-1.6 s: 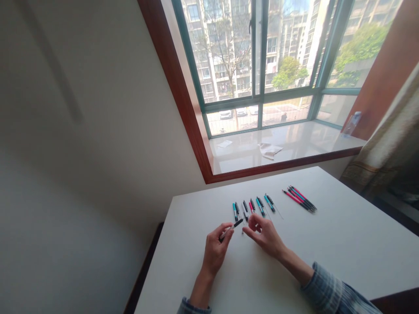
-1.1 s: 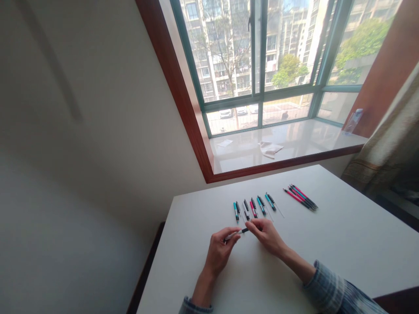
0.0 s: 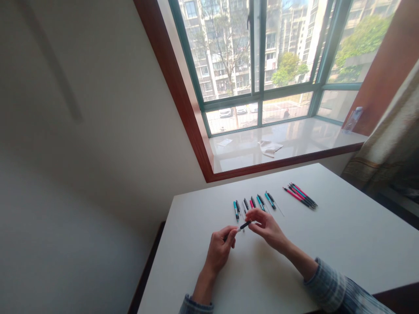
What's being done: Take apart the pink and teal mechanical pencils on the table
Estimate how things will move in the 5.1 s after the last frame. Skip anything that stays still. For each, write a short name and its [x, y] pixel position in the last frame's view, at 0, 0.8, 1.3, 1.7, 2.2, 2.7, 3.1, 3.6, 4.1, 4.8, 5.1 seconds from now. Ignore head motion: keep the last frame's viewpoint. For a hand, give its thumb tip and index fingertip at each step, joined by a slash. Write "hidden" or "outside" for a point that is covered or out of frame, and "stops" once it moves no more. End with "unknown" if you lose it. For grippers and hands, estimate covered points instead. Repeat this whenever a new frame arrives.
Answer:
black pencil grip sleeve: [245, 224] [245, 228] [244, 229] [251, 220] [254, 222] [251, 243] [253, 241] [249, 239] [247, 239] stops
white pencil barrel with black clip: [232, 234] [234, 237] [234, 239] [234, 239] [227, 235] [226, 236] [225, 237] [226, 237] [225, 237] [227, 239] [229, 243]
thin inner lead tube: hidden hidden hidden [245, 228] [226, 217] [226, 216] [225, 216] [226, 215] [226, 215] [230, 217] [235, 223]
left hand: [237, 230]/[241, 232] [240, 233]/[242, 239] [240, 234]/[242, 241] [240, 234]/[242, 242] [228, 226]/[230, 229] [225, 226]/[228, 229] [225, 226]/[228, 229] [226, 226]/[229, 228] [226, 225]/[228, 228] [230, 227]/[230, 230] [234, 231]/[235, 230]
right hand: [248, 225]/[247, 218] [248, 225]/[247, 217] [247, 226]/[246, 217] [255, 218]/[253, 206] [254, 216]/[254, 211] [249, 235]/[245, 233] [257, 257]/[245, 229] [256, 248]/[244, 229] [255, 248]/[243, 229] [248, 230]/[247, 226] [245, 225]/[243, 221]

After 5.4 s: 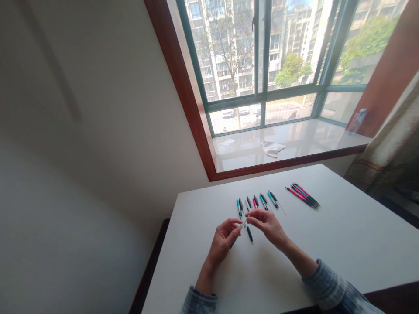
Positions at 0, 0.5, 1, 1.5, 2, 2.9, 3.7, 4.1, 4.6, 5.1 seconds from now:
white pencil barrel with black clip: [234, 239] [234, 238] [226, 235] [225, 235] [226, 236] [228, 237] [231, 241] stops
thin inner lead tube: [244, 222] [247, 219] [234, 214] [234, 215] [235, 216] [242, 221] [248, 220] [249, 217] [250, 226] [254, 233]
left hand: [242, 228]/[243, 224] [240, 228]/[243, 227] [229, 222]/[232, 220] [230, 222]/[233, 221] [230, 222]/[233, 220] [233, 223]/[236, 222] [237, 225]/[238, 224] stops
right hand: [247, 219]/[245, 217] [254, 209]/[252, 211] [250, 221]/[250, 220] [251, 224]/[248, 224] [251, 223]/[249, 225] [248, 221]/[246, 223] [254, 220]/[253, 214] [255, 225]/[252, 224] [259, 238]/[253, 239] [260, 245]/[254, 248]

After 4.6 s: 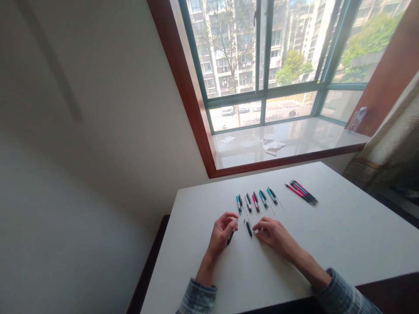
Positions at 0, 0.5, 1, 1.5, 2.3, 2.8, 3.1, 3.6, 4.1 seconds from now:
white pencil barrel with black clip: [230, 235] [231, 236] [232, 235] [239, 236] [243, 219] [245, 220] [246, 219] [246, 229] [238, 241]
thin inner lead tube: [250, 221] [254, 228] hidden hidden [255, 247] stops
left hand: [238, 220]/[239, 220] [238, 221]/[239, 220] [237, 221]/[238, 220] [236, 220]/[234, 218] [234, 221]/[233, 218] [237, 222]/[235, 220] [237, 223]/[235, 221] [229, 216]/[227, 215] [227, 215]/[225, 214]
right hand: [259, 233]/[253, 234] [259, 240]/[254, 242] [259, 241]/[253, 244] [257, 241]/[252, 242] [252, 222]/[249, 219] [252, 221]/[251, 218] [254, 221]/[252, 219] [252, 232]/[253, 233] [244, 253]/[245, 253]

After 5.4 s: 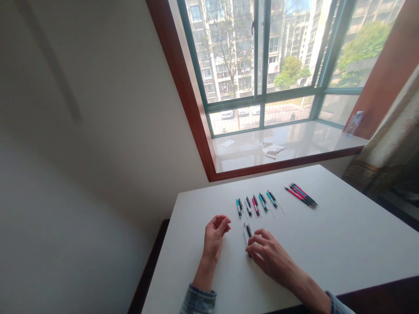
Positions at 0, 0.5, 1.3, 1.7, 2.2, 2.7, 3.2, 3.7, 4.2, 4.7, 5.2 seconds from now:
left hand: [229, 219]/[227, 218] [231, 220]/[230, 220] [248, 238]/[244, 239] [251, 241]/[248, 241] [240, 226]/[237, 228] [201, 216]/[201, 214] [204, 229]/[207, 227] [232, 227]/[234, 227] [256, 234]/[255, 232] [250, 228]/[250, 225] [244, 224]/[248, 226]
right hand: [252, 251]/[246, 256] [254, 249]/[248, 253] [249, 239]/[250, 240] [250, 236]/[249, 240] [254, 232]/[253, 234] [259, 229]/[257, 232] [259, 231]/[257, 233] [257, 233]/[256, 234] [254, 235]/[253, 236] [256, 230]/[254, 233] [256, 236]/[252, 239]

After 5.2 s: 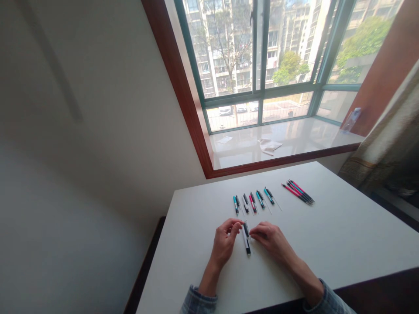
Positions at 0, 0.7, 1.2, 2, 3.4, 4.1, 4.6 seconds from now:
pink mechanical pencil: [294, 193] [294, 193] [294, 193] [294, 193] [292, 190] [291, 191] [282, 194]
left hand: [240, 222]/[244, 224] [236, 224]/[240, 217] [236, 224]/[242, 217] [238, 224]/[243, 215] [231, 225]/[240, 217] [230, 228]/[239, 225] [230, 228]/[237, 225]
right hand: [252, 234]/[249, 237] [256, 235]/[252, 238] [256, 236]/[251, 238] [256, 235]/[252, 237] [290, 190]/[288, 187] [291, 191]/[288, 189] [280, 193]/[277, 190]

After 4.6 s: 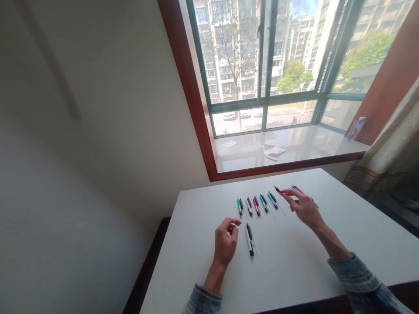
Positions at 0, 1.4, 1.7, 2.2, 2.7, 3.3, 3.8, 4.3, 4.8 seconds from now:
pink mechanical pencil: [286, 197] [242, 197] [249, 201] [248, 201] [245, 201] [241, 203] [241, 205] [246, 206] [250, 208]
small metal pencil tip: hidden [248, 194] hidden hidden hidden [257, 204] [254, 214] [257, 217] [257, 217]
left hand: [236, 227]/[242, 225] [244, 202]/[245, 197] [251, 206]/[252, 206] [248, 205]/[251, 204] [247, 205]/[249, 204] [244, 204]/[246, 204] [244, 205]/[246, 205] [249, 209]/[253, 205] [255, 213]/[256, 210]
right hand: [284, 196]/[281, 194] [254, 199]/[267, 208] [253, 198]/[265, 209] [253, 199]/[260, 207] [253, 200]/[251, 201] [260, 210]/[256, 205] [260, 221]/[252, 215] [259, 209]/[265, 215] [260, 206]/[267, 215]

